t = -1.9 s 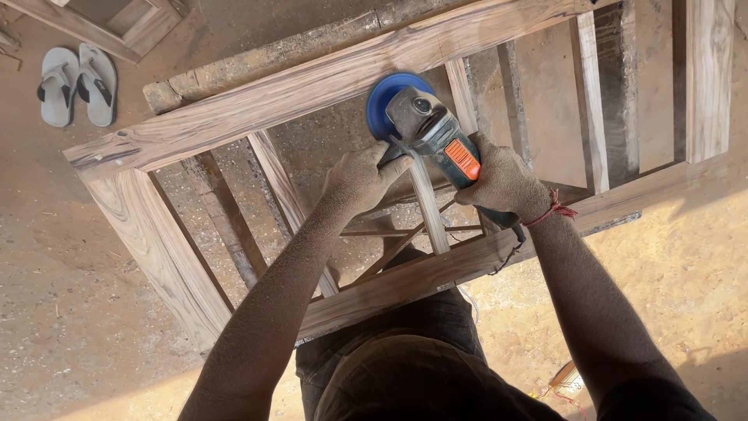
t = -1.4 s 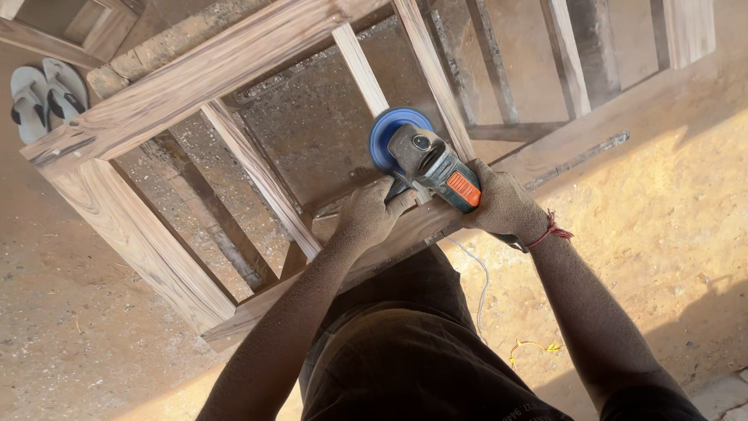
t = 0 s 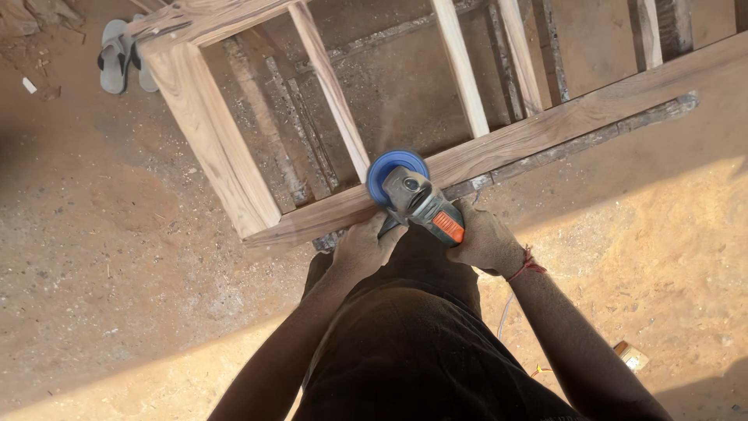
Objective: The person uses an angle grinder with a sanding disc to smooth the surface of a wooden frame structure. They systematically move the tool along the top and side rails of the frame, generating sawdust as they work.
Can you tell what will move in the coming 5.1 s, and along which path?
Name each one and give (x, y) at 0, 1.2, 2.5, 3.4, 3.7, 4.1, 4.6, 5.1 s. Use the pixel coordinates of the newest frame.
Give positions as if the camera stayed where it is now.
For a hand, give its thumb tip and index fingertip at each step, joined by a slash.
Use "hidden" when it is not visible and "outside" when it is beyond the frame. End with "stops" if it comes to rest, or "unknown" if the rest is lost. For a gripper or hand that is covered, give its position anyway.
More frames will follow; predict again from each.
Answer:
angle grinder with blue sanding disc: (418, 199) (424, 187) (581, 89) (729, 57) (606, 80) (439, 129) (344, 148) (399, 133)
left hand: (402, 232)/(387, 218) (411, 222)/(400, 210) (567, 114)/(544, 109) (712, 58)/(673, 60) (589, 95)/(554, 99) (432, 159)/(410, 152) (345, 181)/(338, 179) (391, 166)/(382, 157)
right hand: (451, 254)/(453, 212) (469, 240)/(469, 192) (606, 149)/(610, 111) (705, 122)/(715, 90) (610, 149)/(617, 112) (487, 178)/(483, 136) (405, 179)/(394, 138) (451, 174)/(449, 126)

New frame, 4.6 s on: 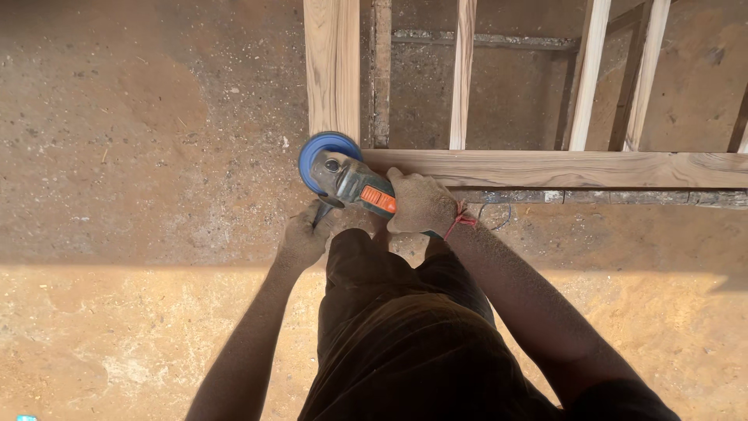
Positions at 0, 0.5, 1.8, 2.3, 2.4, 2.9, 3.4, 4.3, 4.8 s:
angle grinder with blue sanding disc: (348, 180) (405, 185) (591, 197) (654, 181) (668, 178) (651, 181) (492, 173) (649, 147) (703, 151)
left hand: (339, 212)/(332, 206) (389, 214)/(380, 200) (576, 221)/(553, 210) (641, 197)/(616, 189) (658, 194)/(630, 184) (636, 193)/(604, 181) (481, 200)/(465, 201) (641, 163)/(616, 155) (690, 161)/(657, 156)
right hand: (397, 230)/(398, 186) (442, 240)/(452, 193) (609, 253)/(617, 219) (657, 236)/(669, 206) (667, 236)/(679, 207) (638, 236)/(653, 212) (534, 220)/(537, 184) (661, 201)/(668, 171) (695, 207)/(708, 179)

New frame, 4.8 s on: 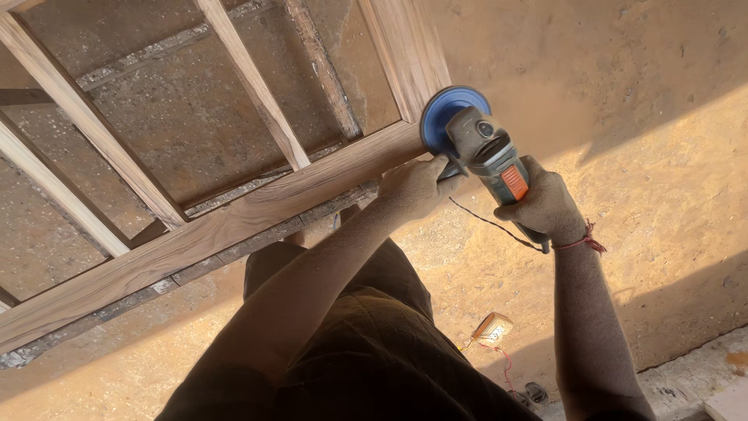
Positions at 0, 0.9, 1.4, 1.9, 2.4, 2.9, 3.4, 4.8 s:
angle grinder with blue sanding disc: (486, 150) (401, 185) (392, 168) (318, 198) (197, 261) (359, 188) (479, 134) (98, 315)
left hand: (464, 180)/(444, 170) (382, 213)/(358, 190) (376, 194)/(356, 174) (299, 232)/(284, 215) (201, 298)/(198, 293) (346, 226)/(330, 204) (458, 159)/(433, 154) (95, 356)/(103, 335)
right hand: (499, 216)/(510, 172) (420, 246)/(435, 209) (406, 235)/(423, 198) (349, 262)/(363, 216) (264, 295)/(258, 250) (398, 243)/(400, 199) (487, 202)/(496, 163) (167, 347)/(155, 292)

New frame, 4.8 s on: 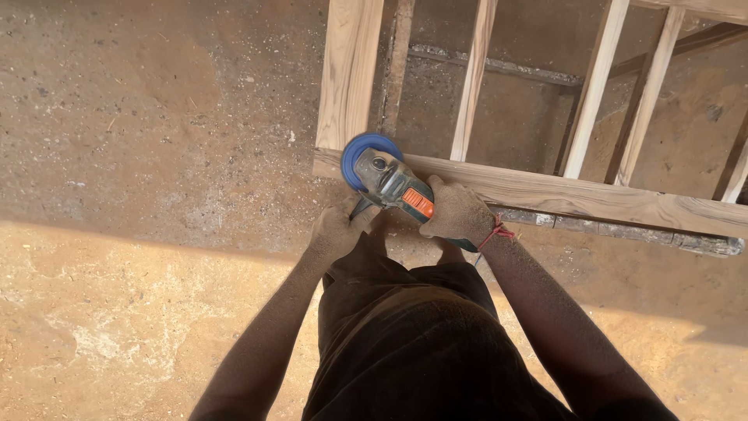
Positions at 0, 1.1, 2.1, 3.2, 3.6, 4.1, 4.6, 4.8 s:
angle grinder with blue sanding disc: (389, 181) (505, 218) (663, 216) (399, 199) (369, 204) (476, 232) (559, 240) (588, 240)
left hand: (376, 210)/(364, 200) (487, 244)/(474, 233) (647, 230)/(619, 218) (387, 230)/(373, 223) (360, 238)/(353, 230) (460, 263)/(449, 247) (545, 269)/(530, 251) (575, 266)/(556, 255)
right hand: (429, 236)/(433, 191) (528, 276)/(539, 236) (657, 273)/(672, 245) (438, 256)/(445, 211) (418, 253)/(420, 206) (510, 291)/(520, 243) (584, 298)/(593, 261) (610, 298)/(621, 262)

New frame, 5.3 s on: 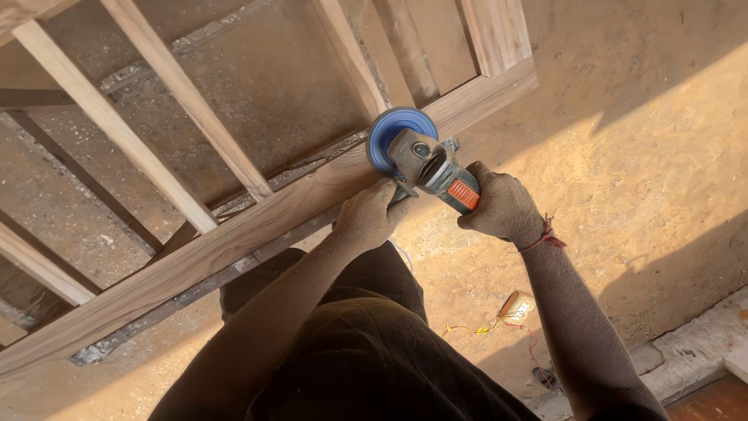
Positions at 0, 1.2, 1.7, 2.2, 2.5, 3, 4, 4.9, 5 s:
angle grinder with blue sanding disc: (431, 167) outside outside outside (120, 11) (136, 26) (334, 197) (341, 213) (324, 174)
left hand: (412, 201)/(399, 190) (463, 2)/(423, 14) outside outside/(166, 2) (100, 58)/(104, 78) (125, 75)/(133, 89) (315, 232)/(299, 225) (311, 240)/(303, 235) (292, 203)/(286, 202)
right hand: (464, 221)/(468, 178) (487, 82)/(514, 13) outside (272, 29)/outside (203, 88)/(179, 1) (222, 89)/(201, 23) (373, 251)/(375, 195) (363, 269)/(375, 222) (352, 236)/(363, 188)

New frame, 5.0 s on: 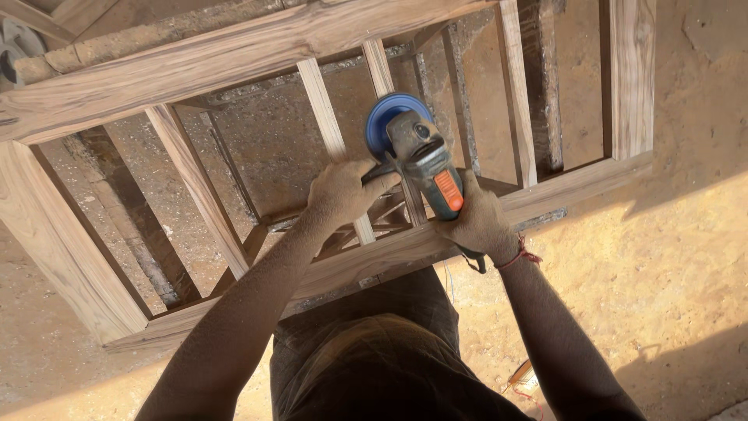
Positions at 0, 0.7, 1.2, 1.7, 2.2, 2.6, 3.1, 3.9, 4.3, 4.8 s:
angle grinder with blue sanding disc: (425, 158) (408, 64) (433, 214) (441, 283) (411, 107) (335, 10) (376, 163) (401, 278) (362, 123) (360, 99)
left hand: (399, 178)/(380, 180) (378, 86)/(357, 99) (408, 238)/(391, 229) (420, 303)/(400, 291) (382, 127)/(362, 131) (305, 38)/(294, 55) (354, 196)/(338, 190) (382, 315)/(364, 299) (339, 158)/(325, 164) (336, 136)/(322, 146)
right hand: (439, 224)/(456, 179) (429, 145)/(443, 87) (448, 275)/(462, 231) (442, 333)/(463, 293) (423, 182)/(443, 134) (376, 96)/(384, 33) (410, 227)/(413, 172) (431, 328)/(434, 277) (401, 193)/(404, 140) (401, 176)/(405, 113)

